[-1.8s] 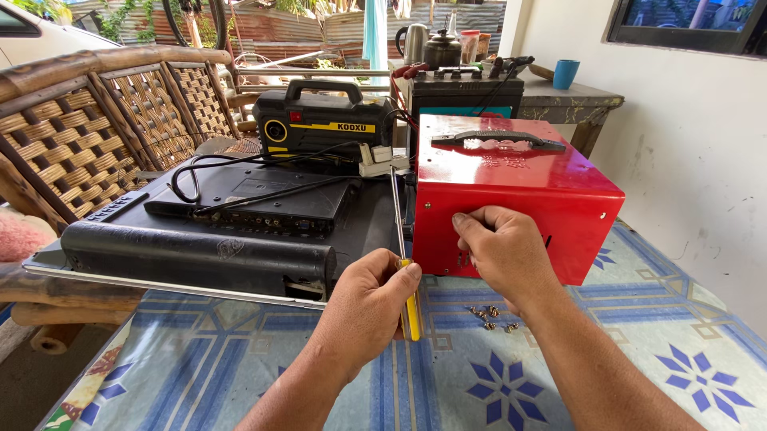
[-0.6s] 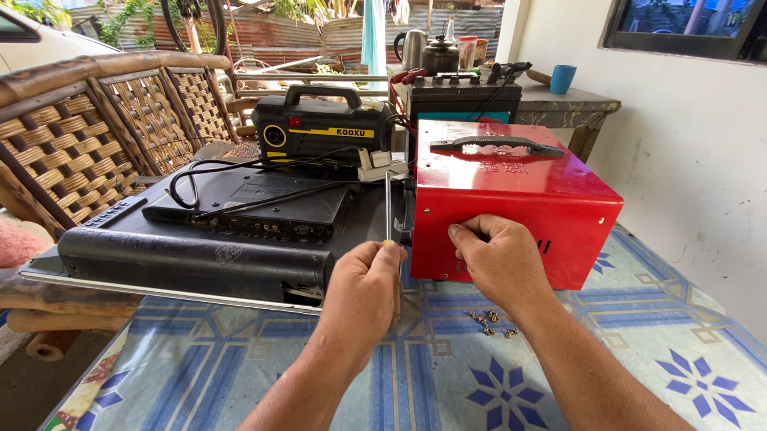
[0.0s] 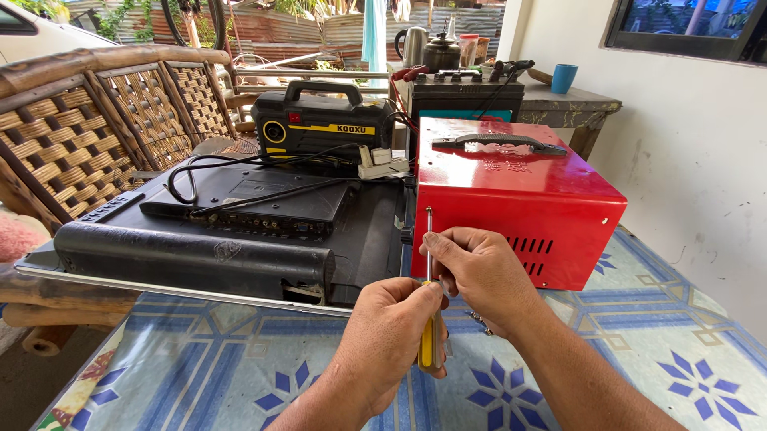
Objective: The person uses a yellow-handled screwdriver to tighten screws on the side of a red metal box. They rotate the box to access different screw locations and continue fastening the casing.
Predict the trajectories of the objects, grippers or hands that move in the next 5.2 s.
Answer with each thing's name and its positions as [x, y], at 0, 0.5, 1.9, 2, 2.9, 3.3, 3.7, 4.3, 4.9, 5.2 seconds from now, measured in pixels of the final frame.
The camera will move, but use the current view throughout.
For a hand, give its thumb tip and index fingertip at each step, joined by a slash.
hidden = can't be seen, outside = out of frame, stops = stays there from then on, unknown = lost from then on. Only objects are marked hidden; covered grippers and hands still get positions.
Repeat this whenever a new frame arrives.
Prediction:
left hand: [437, 286]/[449, 306] [432, 287]/[449, 304] [425, 271]/[457, 301] [427, 268]/[449, 299] [430, 271]/[444, 295] [433, 275]/[454, 295] [425, 271]/[432, 287] [423, 271]/[448, 299] [426, 274]/[450, 291] [422, 269]/[450, 293]
right hand: [430, 235]/[422, 259] [431, 235]/[422, 259] [433, 228]/[431, 259] [433, 228]/[431, 260] [432, 229]/[422, 258] [441, 224]/[428, 251] [437, 226]/[424, 252] [433, 230]/[434, 254] stops

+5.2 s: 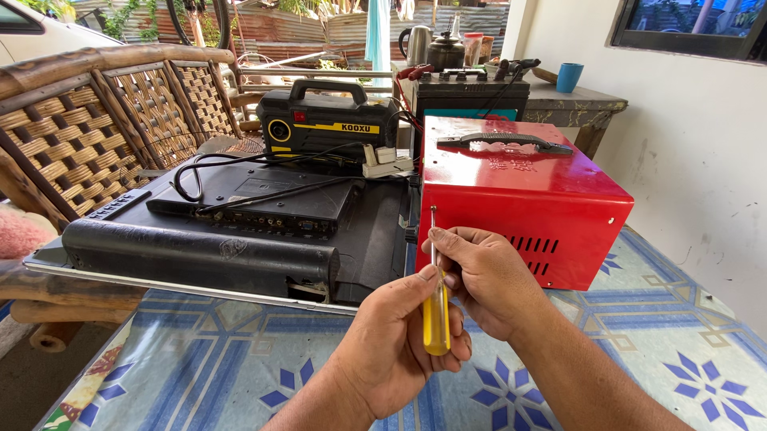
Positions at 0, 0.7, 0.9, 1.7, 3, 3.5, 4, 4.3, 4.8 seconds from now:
yellow-handled screwdriver: [435, 273] [431, 270] [439, 271] [425, 269] [458, 289] [464, 295] [477, 296] stops
left hand: [425, 267]/[454, 291] [427, 253]/[449, 291] [423, 260]/[462, 288] [422, 262]/[432, 305] [458, 305]/[453, 302] [472, 306]/[468, 307] [465, 317]/[476, 311] [463, 319]/[477, 314] [469, 318]/[472, 310]
right hand: [439, 226]/[439, 254] [441, 224]/[438, 249] [445, 226]/[446, 255] [443, 220]/[444, 244] [491, 317]/[489, 310] [497, 310]/[484, 299] [495, 314]/[480, 306] [495, 315]/[481, 307] [489, 322]/[486, 309]

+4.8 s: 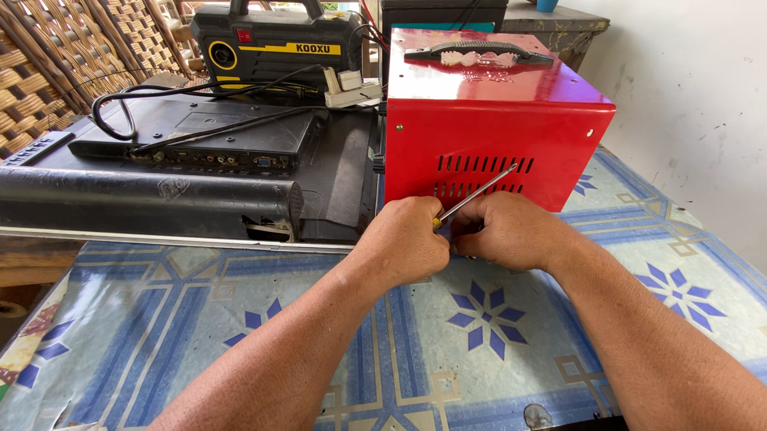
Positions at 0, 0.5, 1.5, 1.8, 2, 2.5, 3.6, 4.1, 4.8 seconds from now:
yellow-handled screwdriver: [437, 221] [426, 206] [397, 201] [397, 202] [399, 205] [406, 209] [427, 219] [446, 238] [437, 272]
small metal screw: hidden [454, 220] [488, 157] [486, 158] [487, 159] [494, 152] [470, 120] [436, 139] [423, 188]
left hand: [433, 244]/[437, 236] [428, 215]/[433, 189] [398, 214]/[404, 197] [397, 215]/[404, 197] [400, 215]/[405, 198] [409, 222]/[409, 211] [443, 230]/[431, 226] [462, 239]/[449, 236] [448, 262]/[437, 269]
right hand: [455, 248]/[452, 236] [457, 225]/[456, 225] [498, 156]/[489, 149] [497, 158]/[491, 152] [496, 161]/[492, 152] [507, 148]/[500, 139] [453, 181]/[435, 192] [449, 194]/[441, 209] [442, 223]/[440, 238]

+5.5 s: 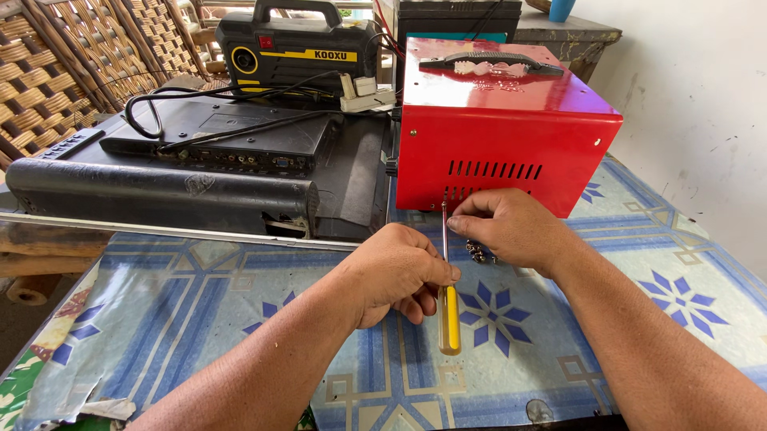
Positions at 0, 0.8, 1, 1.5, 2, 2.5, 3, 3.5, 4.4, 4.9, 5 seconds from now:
left hand: [454, 273]/[447, 282] [446, 267]/[438, 280] [446, 265]/[440, 278] [447, 263]/[439, 278] [447, 263]/[440, 277] [445, 263]/[439, 275] [450, 268]/[437, 279] [445, 269]/[436, 278] [444, 272]/[432, 274] [451, 270]/[439, 275] [454, 271]/[442, 273]
right hand: [454, 224]/[453, 227] [447, 231]/[448, 237] [449, 231]/[447, 235] [446, 230]/[447, 236] [449, 231]/[445, 235] [447, 231]/[445, 237] [433, 227]/[444, 244] [427, 229]/[435, 243] [427, 225]/[434, 246] [429, 222]/[431, 241] [429, 223]/[429, 240]

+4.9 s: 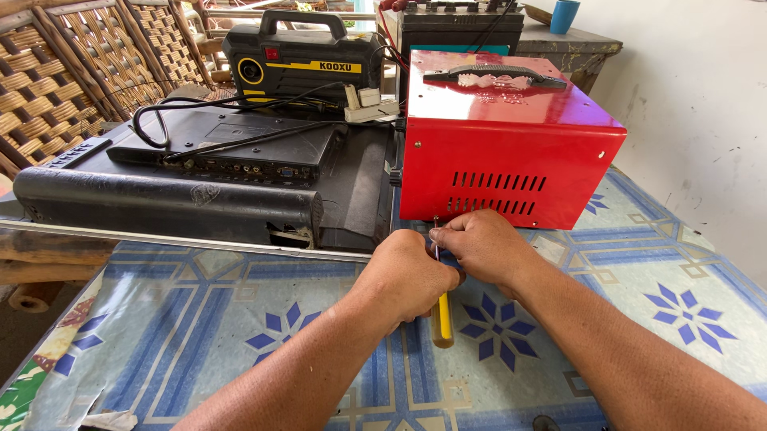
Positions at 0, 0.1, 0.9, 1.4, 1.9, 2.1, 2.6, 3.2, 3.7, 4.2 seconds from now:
left hand: [455, 281]/[443, 286] [458, 282]/[447, 284] [456, 276]/[450, 274] [454, 276]/[446, 272] [454, 273]/[449, 281] [457, 273]/[445, 274] [453, 277]/[441, 278] [446, 275]/[434, 254] [452, 270]/[431, 251] [458, 281]/[427, 249]
right hand: [433, 232]/[434, 251] [433, 233]/[433, 250] [449, 246]/[455, 245] [437, 250]/[437, 251] [440, 249]/[439, 246] [439, 248]/[439, 249] [436, 249]/[439, 254] [438, 244]/[435, 249] stops

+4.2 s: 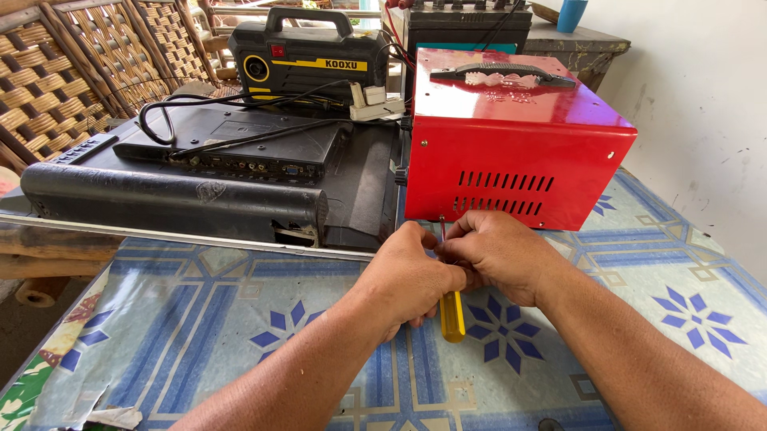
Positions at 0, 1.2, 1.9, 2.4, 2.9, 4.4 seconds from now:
left hand: [463, 281]/[433, 249] [455, 280]/[427, 247] [452, 279]/[424, 238] [448, 280]/[422, 242] [452, 281]/[419, 242] [458, 277]/[422, 238]

